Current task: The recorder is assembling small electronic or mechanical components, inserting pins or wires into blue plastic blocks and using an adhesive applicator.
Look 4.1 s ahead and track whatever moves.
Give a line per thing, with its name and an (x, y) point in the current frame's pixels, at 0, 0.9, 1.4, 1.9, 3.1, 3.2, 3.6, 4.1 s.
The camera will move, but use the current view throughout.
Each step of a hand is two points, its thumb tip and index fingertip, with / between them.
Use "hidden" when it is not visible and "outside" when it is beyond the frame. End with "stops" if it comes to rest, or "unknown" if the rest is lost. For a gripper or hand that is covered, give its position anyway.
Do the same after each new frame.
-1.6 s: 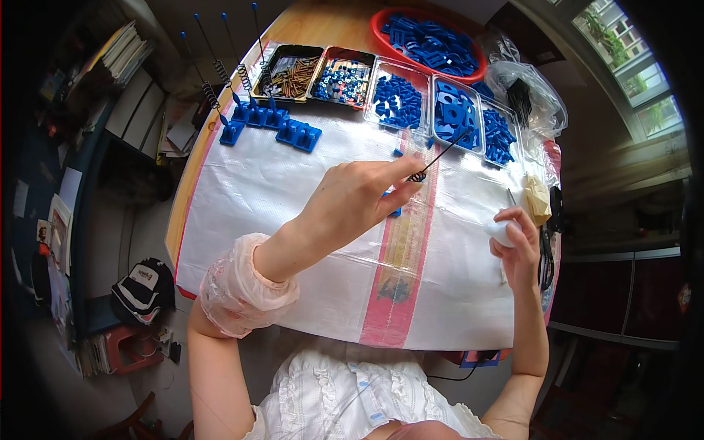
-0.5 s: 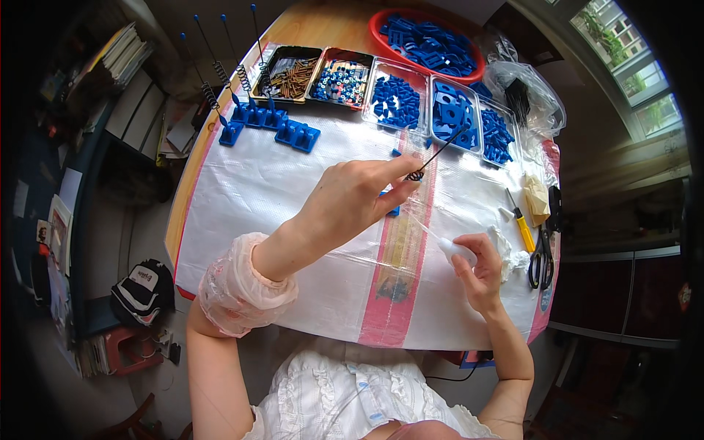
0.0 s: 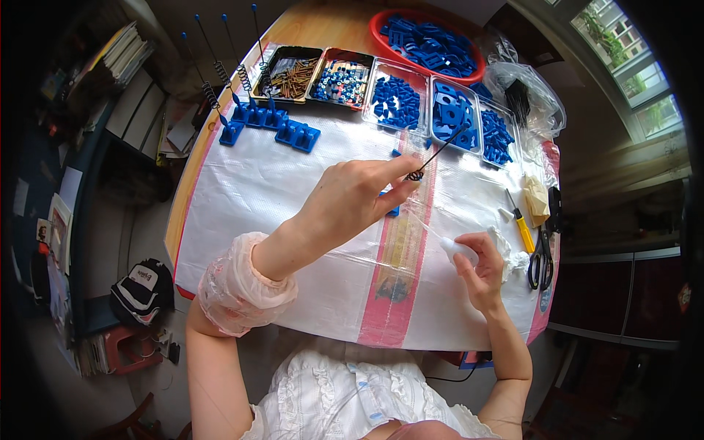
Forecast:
white glue bottle with thin nozzle: (460, 252) (460, 252) (460, 251) (464, 250) (497, 179) (489, 182) (483, 183) (483, 187)
right hand: (454, 258)/(456, 243) (455, 258)/(456, 243) (454, 257)/(455, 242) (458, 256)/(460, 242) (489, 182)/(496, 172) (482, 185)/(489, 176) (477, 189)/(488, 171) (418, 203)/(426, 179)

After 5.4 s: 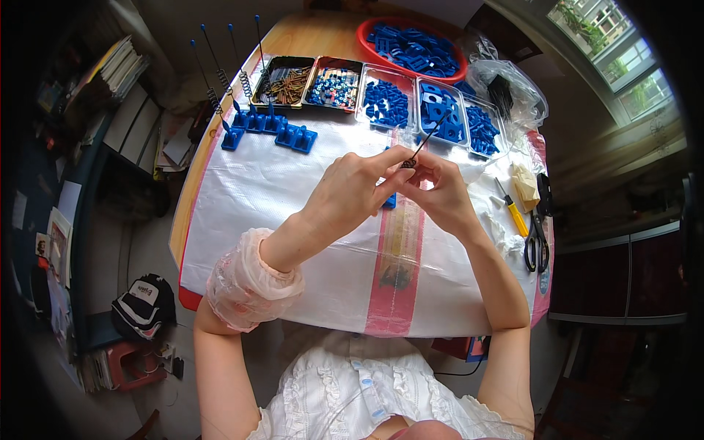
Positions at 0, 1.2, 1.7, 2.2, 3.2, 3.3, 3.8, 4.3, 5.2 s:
black coiled antenna with blue base: (408, 164) (408, 162) (409, 162) (411, 166) (431, 183) (430, 183) (431, 183) (436, 185) (436, 191)
left hand: (407, 174)/(409, 162) (405, 174)/(412, 154) (404, 172)/(410, 156) (398, 187)/(400, 155) (387, 211)/(383, 195) (386, 211)/(383, 195) (385, 212)/(381, 195) (387, 209)/(378, 195) (388, 213)/(377, 200)
right hand: (393, 185)/(398, 172) (395, 182)/(402, 162) (395, 182)/(401, 162) (399, 182)/(399, 175) (412, 195)/(410, 177) (412, 196)/(409, 178) (411, 197)/(409, 179) (415, 199)/(412, 184) (414, 205)/(411, 191)

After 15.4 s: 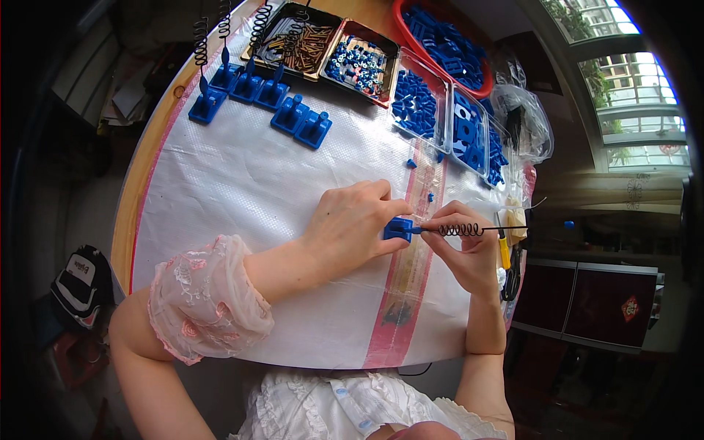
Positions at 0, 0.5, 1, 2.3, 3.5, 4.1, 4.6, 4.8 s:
black coiled antenna with blue base: (456, 230) (448, 224) (455, 217) (472, 220) (465, 206) stops
left hand: (401, 241)/(404, 217) (403, 235)/(409, 223) (403, 237)/(405, 230) (410, 241)/(413, 233) (412, 240)/(411, 232) stops

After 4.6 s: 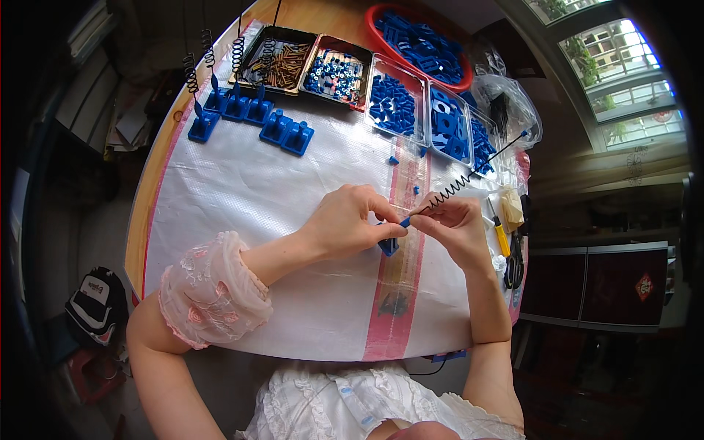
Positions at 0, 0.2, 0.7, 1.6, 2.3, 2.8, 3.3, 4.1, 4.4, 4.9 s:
black coiled antenna with blue base: (447, 192) (446, 195) (450, 200) (455, 216) (449, 243) (442, 250) (442, 249) (443, 244) (444, 243) (445, 239)
left hand: (393, 233)/(394, 228) (397, 235)/(396, 228) (400, 235)/(396, 227) (399, 235)/(396, 228) (395, 241)/(391, 238) (390, 245)/(388, 242) (389, 246)/(390, 243) (391, 250)/(388, 245) (391, 248)/(389, 243) (394, 244)/(392, 238)
right hand: (413, 222)/(410, 213) (413, 223)/(409, 213) (413, 225)/(411, 215) (414, 231)/(408, 218) (410, 247)/(407, 235) (403, 252)/(400, 241) (402, 253)/(400, 242) (402, 250)/(401, 242) (402, 247)/(401, 240) (404, 242)/(403, 240)

